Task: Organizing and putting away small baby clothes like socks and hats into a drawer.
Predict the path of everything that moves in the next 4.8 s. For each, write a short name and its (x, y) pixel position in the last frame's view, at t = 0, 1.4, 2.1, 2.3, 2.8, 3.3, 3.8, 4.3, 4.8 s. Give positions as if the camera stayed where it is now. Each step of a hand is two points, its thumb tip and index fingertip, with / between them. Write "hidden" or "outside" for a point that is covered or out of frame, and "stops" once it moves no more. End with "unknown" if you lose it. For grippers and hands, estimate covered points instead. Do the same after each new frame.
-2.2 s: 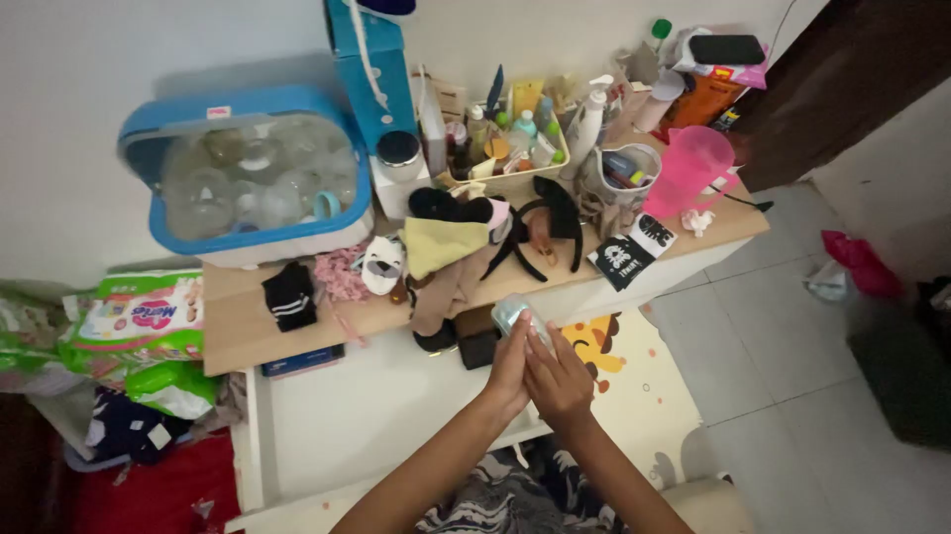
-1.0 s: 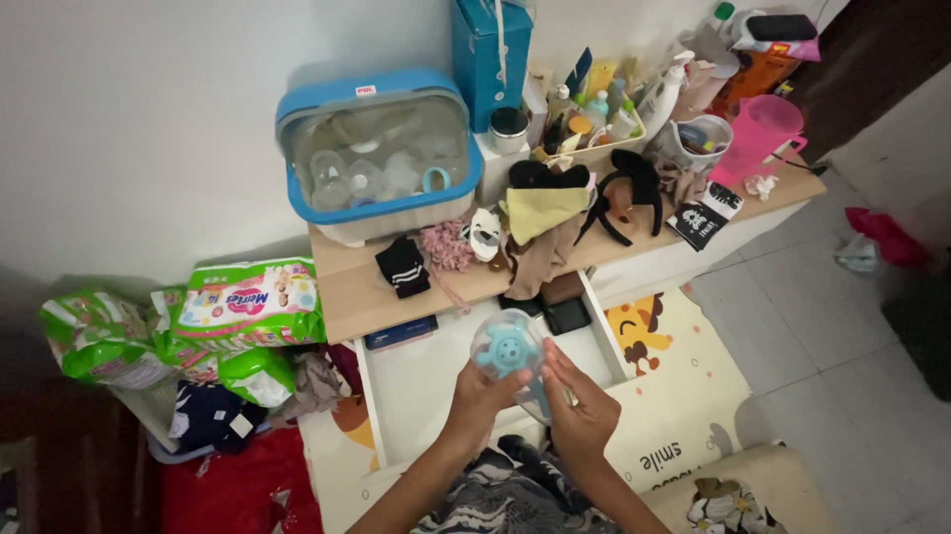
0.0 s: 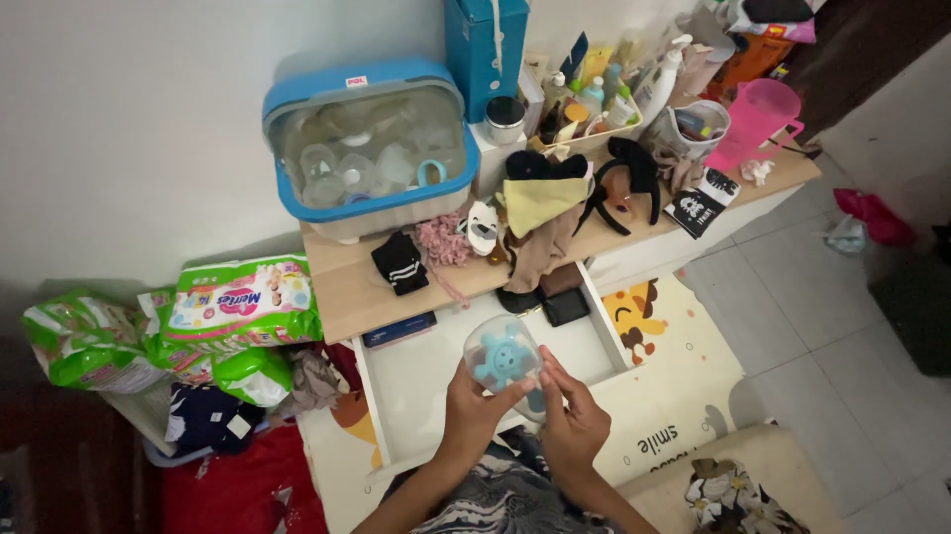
clear square case with teal sticker: hidden hidden (375, 264) (375, 264) (375, 264) (380, 266) (386, 268) (366, 291) (464, 296)
black socks with white stripes: (400, 263) (400, 263) (400, 263) (400, 263) (400, 263) (400, 263) (404, 250) (419, 258) (423, 271)
left hand: (527, 382)/(505, 350) (494, 401)/(467, 360) (459, 321)/(439, 306) (453, 314)/(439, 303) (447, 311)/(442, 308) (419, 342)/(416, 336) (422, 284)/(358, 269) (390, 308)/(320, 298) (449, 334)/(411, 263)
right hand: (547, 379)/(545, 365) (531, 359)/(523, 347) (489, 302)/(495, 298) (485, 293)/(490, 290) (484, 291)/(488, 286) (460, 312)/(464, 302) (433, 272)/(422, 254) (441, 288)/(428, 262) (477, 335)/(477, 276)

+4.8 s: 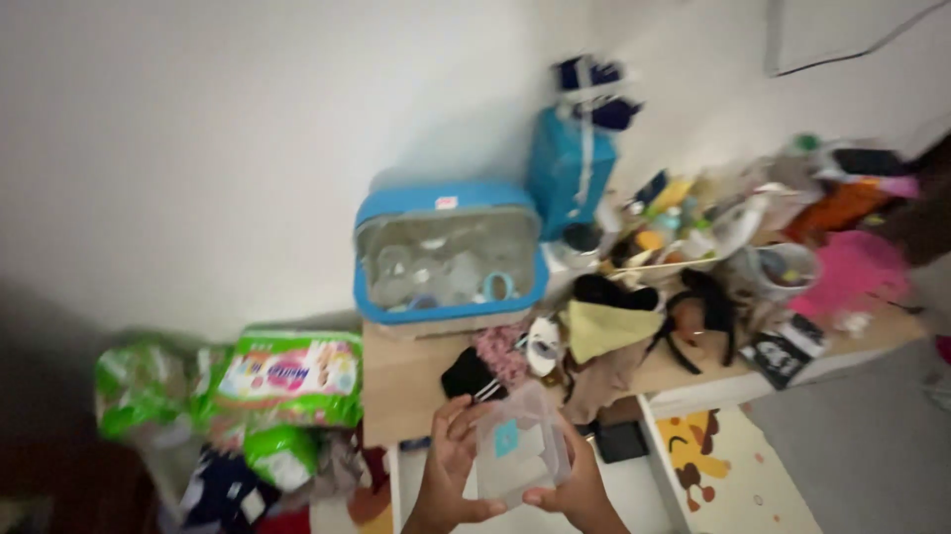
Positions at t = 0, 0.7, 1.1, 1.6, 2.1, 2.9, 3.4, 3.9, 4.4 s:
clear square case with teal sticker: (519, 444) (687, 481) (725, 437) (725, 443) (750, 416) (685, 384) (662, 366) (669, 335) (663, 338)
black headband with bow: (698, 314) (698, 314) (698, 314) (698, 314) (698, 314) (695, 309) (670, 309) (685, 316) (685, 316)
left hand: (499, 500)/(465, 397) (668, 531)/(666, 456) (684, 440)/(696, 423) (708, 450)/(701, 435) (699, 369)/(772, 388) (657, 376)/(705, 374) (640, 364)/(681, 362) (649, 336)/(671, 322) (643, 336)/(667, 323)
right hand: (529, 496)/(532, 413) (670, 517)/(713, 451) (792, 447)/(772, 433) (786, 447)/(771, 446) (797, 441)/(795, 425) (714, 295)/(719, 288) (688, 310)/(690, 300) (680, 290)/(679, 296) (708, 290)/(716, 282)

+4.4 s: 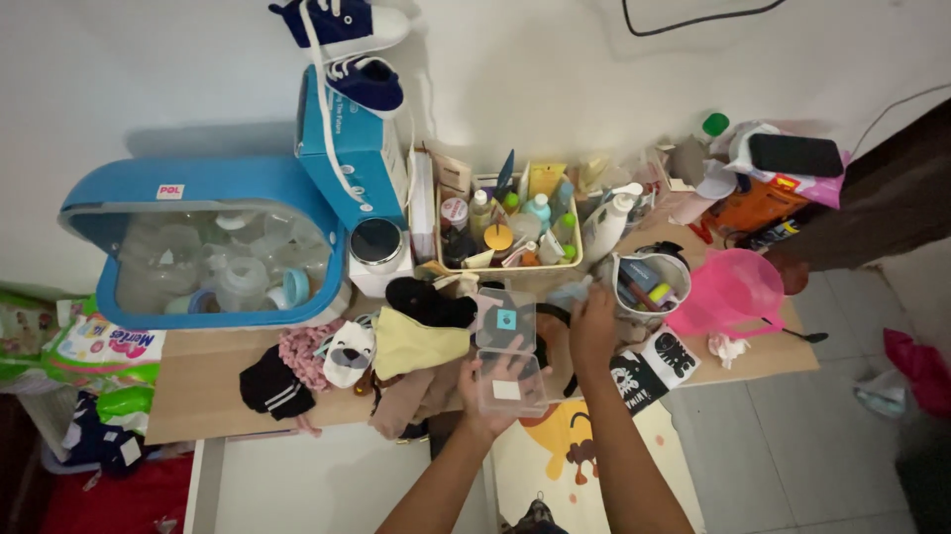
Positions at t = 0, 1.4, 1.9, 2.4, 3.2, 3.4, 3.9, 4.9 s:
clear square case with teal sticker: (507, 356) (526, 394) (518, 433) (517, 470) (513, 479) (517, 489) (512, 516) (535, 533)
pale blue ring teether: (569, 295) (517, 464) (518, 512) (528, 512) (511, 527) (513, 512) hidden hidden
left hand: (475, 357)/(521, 336) (483, 416)/(552, 359) (480, 475)/(543, 381) (483, 531)/(547, 410) outside/(544, 420) outside/(535, 445) (444, 426)/(532, 437) outside/(510, 481)
right hand: (576, 299)/(589, 290) (512, 492)/(501, 447) outside/(534, 498) (586, 512)/(585, 494) (545, 532)/(551, 520) (537, 507)/(556, 493) outside/(522, 531) outside/(539, 508)

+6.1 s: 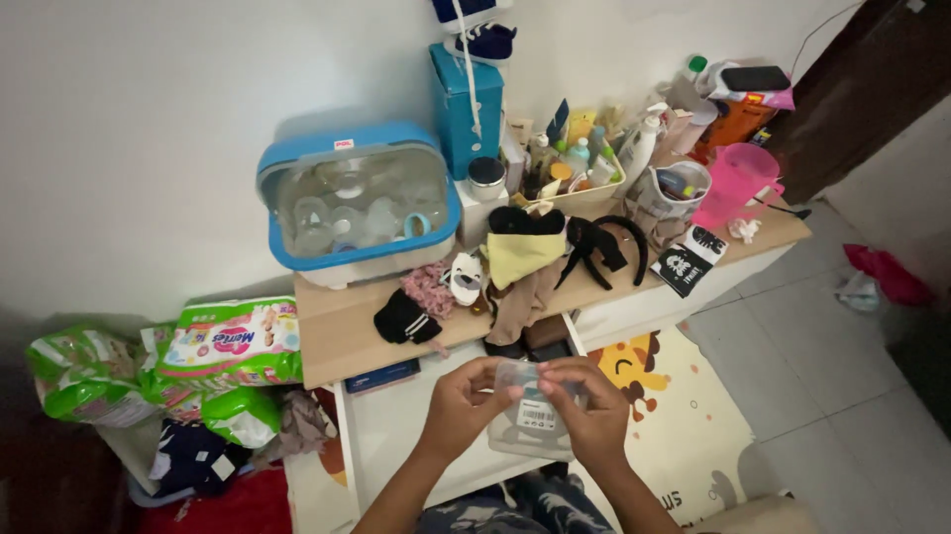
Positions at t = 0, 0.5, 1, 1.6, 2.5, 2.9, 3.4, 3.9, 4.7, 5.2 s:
clear square case with teal sticker: (532, 406) (497, 420) (499, 429) (504, 427) (458, 346) (458, 341) (496, 359) hidden hidden hidden
left hand: (517, 393)/(514, 367) (478, 408)/(475, 378) (468, 433)/(478, 398) (481, 433)/(479, 415) (432, 359)/(431, 345) (450, 357)/(439, 342) (442, 370)/(438, 360) (462, 361)/(455, 349) (485, 358)/(487, 347) (492, 360)/(488, 347)
right hand: (544, 388)/(546, 378) (516, 429)/(525, 365) (521, 461)/(525, 415) (539, 452)/(537, 419) (475, 343)/(477, 331) (477, 330)/(479, 327) (509, 367)/(509, 358) (498, 344)/(500, 339) (505, 346)/(520, 333) (516, 353)/(527, 341)

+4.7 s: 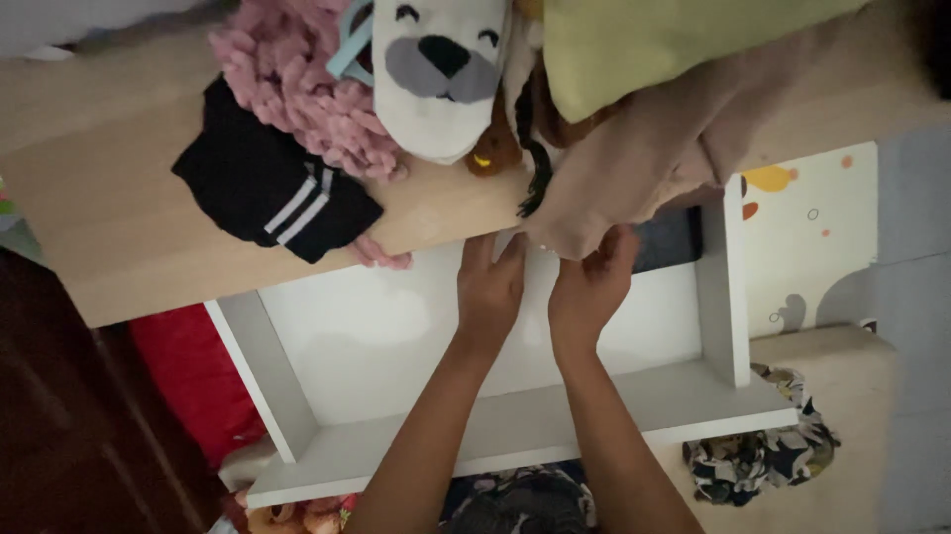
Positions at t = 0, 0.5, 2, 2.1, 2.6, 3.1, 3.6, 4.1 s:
fluffy pink yarn accessory: (305, 89) (305, 89) (305, 89) (305, 89) (360, 109) (319, 127) (271, 151) (239, 134)
light blue baby glasses: (352, 42) (352, 42) (352, 42) (352, 42) (352, 42) (337, 41) (323, 40) (310, 40)
white bear-face sock: (440, 74) (440, 74) (479, 116) (474, 108) hidden hidden hidden hidden
white sock with grip sole: hidden hidden (575, 99) (570, 94) (570, 94) (504, 93) (558, 86) (558, 86)
beige baby garment: (646, 163) (646, 163) (645, 185) (636, 188) (690, 151) stops
left hand: (516, 251)/(523, 230) (532, 268)/(528, 239) (573, 219)/(557, 155) (507, 196)/(491, 163) (385, 197)/(360, 133) (298, 168)/(302, 126) (253, 214)/(248, 173) (249, 199)/(219, 145)
right hand: (565, 239)/(605, 212) (588, 258)/(618, 228) (744, 76)/(723, 15) (739, 92)/(724, 29) (446, 185)/(419, 96) (536, 90)/(518, 54) (409, 111)/(393, 67) (455, 114)/(406, 82)

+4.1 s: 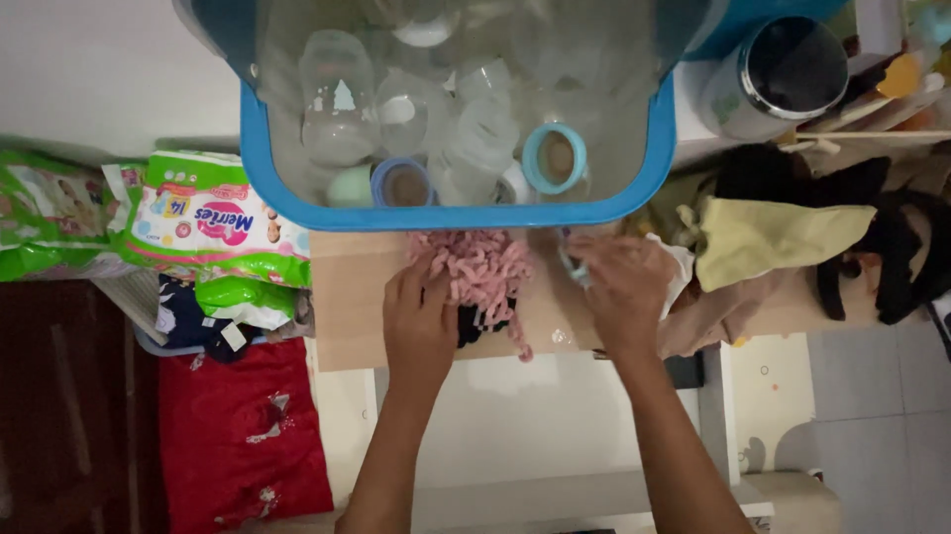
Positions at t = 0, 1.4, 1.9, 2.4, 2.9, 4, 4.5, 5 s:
fluffy pink yarn accessory: (475, 270) (452, 262) (452, 262) (452, 262) (452, 262) (561, 324) (698, 371) (508, 383)
light blue baby glasses: (574, 260) (538, 349) hidden hidden hidden hidden (535, 342) (535, 342)
left hand: (445, 298)/(444, 267) (501, 352)/(500, 345) (499, 337)/(493, 327) (499, 346)/(484, 338) (441, 342)/(429, 337) (503, 366)/(504, 331) (463, 315)/(458, 288) (480, 384)/(477, 361)
right hand: (589, 273)/(568, 254) (572, 357)/(572, 344) (564, 332)/(567, 325) (564, 342)/(567, 336) (566, 366)/(573, 351) (557, 355)/(556, 336) (678, 378)/(639, 384) (537, 389)/(535, 354)

